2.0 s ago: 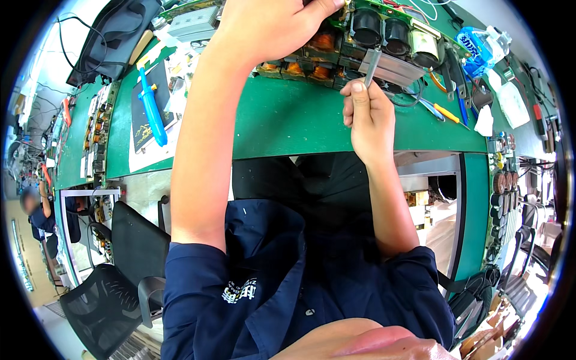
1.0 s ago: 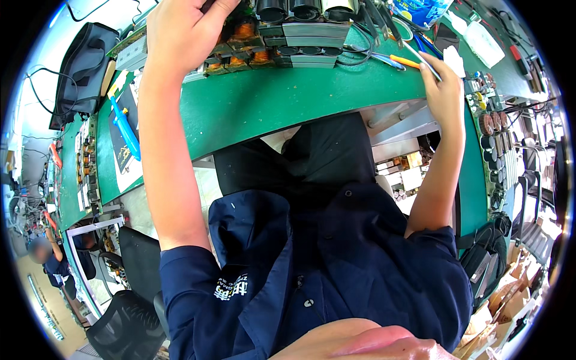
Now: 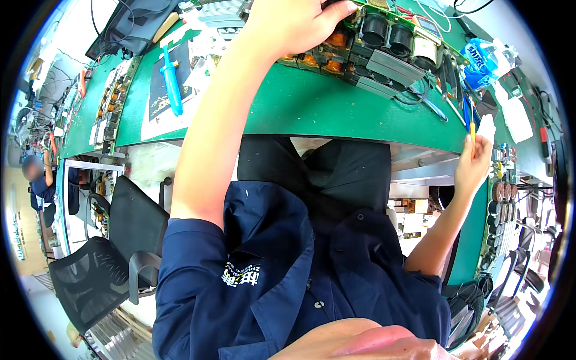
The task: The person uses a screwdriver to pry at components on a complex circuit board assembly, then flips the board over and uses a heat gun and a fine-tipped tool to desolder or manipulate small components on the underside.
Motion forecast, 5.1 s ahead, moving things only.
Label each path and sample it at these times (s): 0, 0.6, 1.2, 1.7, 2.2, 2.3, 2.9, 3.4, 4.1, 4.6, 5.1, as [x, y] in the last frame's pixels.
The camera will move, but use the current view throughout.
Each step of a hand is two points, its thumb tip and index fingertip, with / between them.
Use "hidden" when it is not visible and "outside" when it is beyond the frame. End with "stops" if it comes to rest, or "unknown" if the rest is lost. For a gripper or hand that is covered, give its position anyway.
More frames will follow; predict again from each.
orange-handled double-ended pry tool: [472, 133] [375, 114] [361, 104] [341, 94] [348, 98] [344, 94] [348, 93] [368, 101] [352, 99] [338, 78] [374, 95]
right hand: [470, 135]/[472, 136] [381, 122]/[378, 103] [362, 108]/[368, 90] [345, 86]/[349, 72] [353, 89]/[358, 83] [355, 84]/[354, 78] [357, 80]/[357, 79] [378, 93]/[371, 85] [361, 89]/[347, 85] [369, 56]/[333, 55] [398, 78]/[359, 74]

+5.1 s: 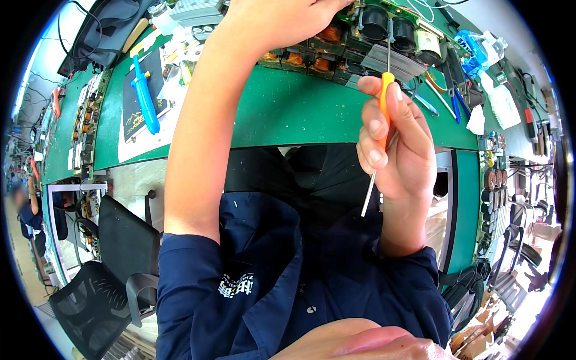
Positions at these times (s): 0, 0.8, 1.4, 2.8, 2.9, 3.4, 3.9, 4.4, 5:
large green circuit board with capacitors and heat sinks: [331, 33] [331, 34] [333, 36] [331, 37] [331, 37] [335, 36] [334, 57] [332, 68] [331, 72]
orange-handled double-ended pry tool: [384, 110] [350, 111] [325, 96] [399, 116] [398, 115] [322, 148] [476, 156] [424, 198] [447, 165]
left hand: outside outside outside outside outside [350, 2]/[333, 1] [340, 30]/[326, 26] [339, 39]/[328, 34] [336, 45]/[330, 39]
right hand: [403, 84]/[361, 80] [370, 83]/[335, 90] [340, 71]/[313, 83] [414, 83]/[388, 85] [413, 83]/[385, 86] [334, 122]/[307, 136] [466, 163]/[495, 134] [430, 197]/[424, 170] [427, 163]/[439, 112]

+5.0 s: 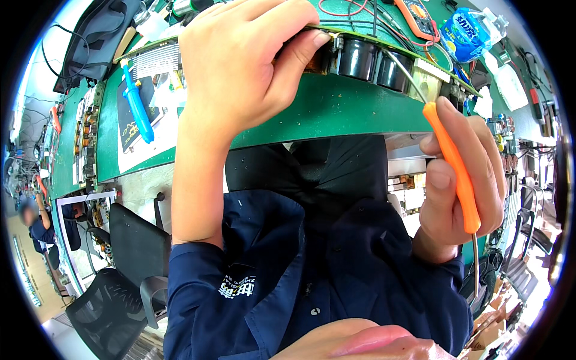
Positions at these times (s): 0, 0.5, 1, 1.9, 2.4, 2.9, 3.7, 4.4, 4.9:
orange-handled double-ended pry tool: [455, 164] [416, 165] [459, 165] [434, 141] [453, 138] [477, 124] [465, 138] [437, 151] [413, 169]
left hand: [318, 31]/[310, 25] [319, 29]/[305, 24] [319, 34]/[304, 31] [320, 20]/[308, 17] [321, 21]/[306, 19] [324, 25]/[309, 21] [349, 76]/[302, 29] [357, 80]/[302, 28] [359, 87]/[301, 30]
right hand: [431, 163]/[443, 99] [403, 135]/[412, 102] [443, 132]/[431, 89] [430, 127]/[432, 84] [451, 119]/[430, 75] [473, 106]/[437, 65] [462, 126]/[431, 73] [423, 129]/[416, 91] [413, 146]/[408, 109]

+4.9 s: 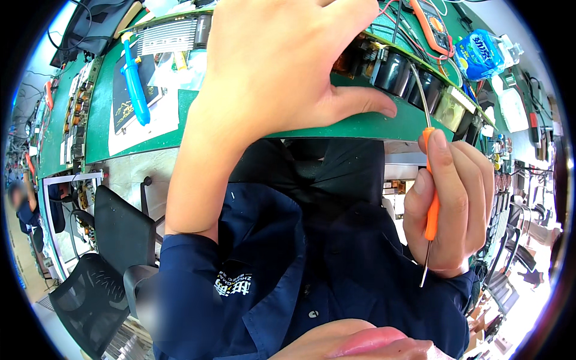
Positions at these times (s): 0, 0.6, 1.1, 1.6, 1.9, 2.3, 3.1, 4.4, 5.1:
large green circuit board with capacitors and heat sinks: [346, 61] [351, 40] [368, 15] outside outside outside outside outside outside
orange-handled double-ended pry tool: [433, 184] [518, 134] [474, 57] [461, 28] [456, 22] [444, 11] outside hidden [479, 119]
left hand: [389, 95]/[343, 25] [395, 70]/[346, 8] [396, 45]/outside [393, 17]/outside [383, 13]/outside [384, 9]/outside [375, 8]/outside outside outside
right hand: [433, 162]/[439, 128] [494, 133]/[505, 89] [442, 53]/[460, 19] [436, 30]/outside [432, 23]/outside [417, 10]/outside [407, 13]/outside [399, 5]/outside [481, 105]/[473, 72]

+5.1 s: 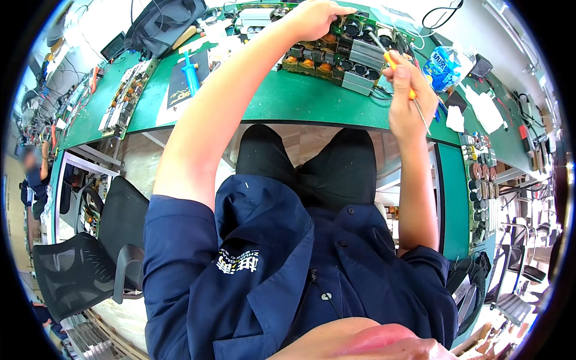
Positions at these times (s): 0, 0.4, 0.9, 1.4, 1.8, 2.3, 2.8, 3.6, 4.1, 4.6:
orange-handled double-ended pry tool: [400, 76] [373, 70] [337, 64] [333, 53] [360, 55] [360, 59] [373, 62] [363, 64] [330, 63] [408, 35]
left hand: [334, 15]/[353, 10] [331, 15]/[352, 11] [332, 15]/[353, 10] [334, 13]/[350, 10] [334, 15]/[349, 10] [336, 27]/[350, 10] [344, 35]/[351, 12] stops
right hand: [393, 64]/[390, 53] [362, 63]/[370, 51] [312, 57]/[356, 42] [316, 37]/[357, 33] [352, 48]/[364, 35] [353, 55]/[361, 37] [367, 57]/[367, 41] [354, 62]/[366, 45] [320, 62]/[334, 45] [403, 29]/[393, 26]

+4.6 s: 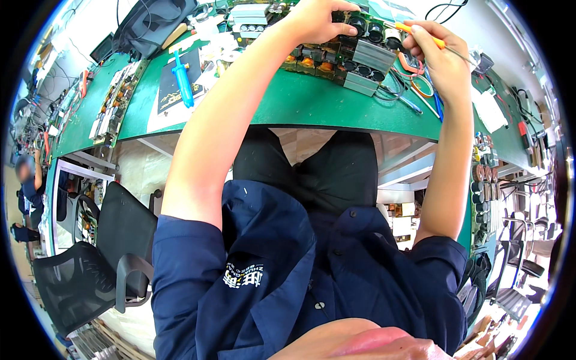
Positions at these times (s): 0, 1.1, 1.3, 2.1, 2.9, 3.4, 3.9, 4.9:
large green circuit board with capacitors and heat sinks: [317, 34] [317, 36] [319, 36] [320, 40] [316, 35] [321, 39] [322, 45] [332, 46]
orange-handled double-ended pry tool: [419, 35] [414, 17] [414, 14] [413, 27] [403, 39] [410, 43] [418, 34] [417, 69]
left hand: [353, 31]/[354, 10] [352, 36]/[353, 11] [355, 38]/[354, 12] [356, 39]/[355, 14] [354, 39]/[353, 13] [356, 42]/[356, 16] [354, 46]/[355, 18] [350, 57]/[353, 27]
right hand: [414, 28]/[403, 24] [405, 15]/[395, 15] [404, 13]/[395, 15] [405, 13]/[393, 19] [393, 28]/[387, 26] [398, 32]/[391, 30] [408, 21]/[395, 26] [411, 56]/[398, 47]

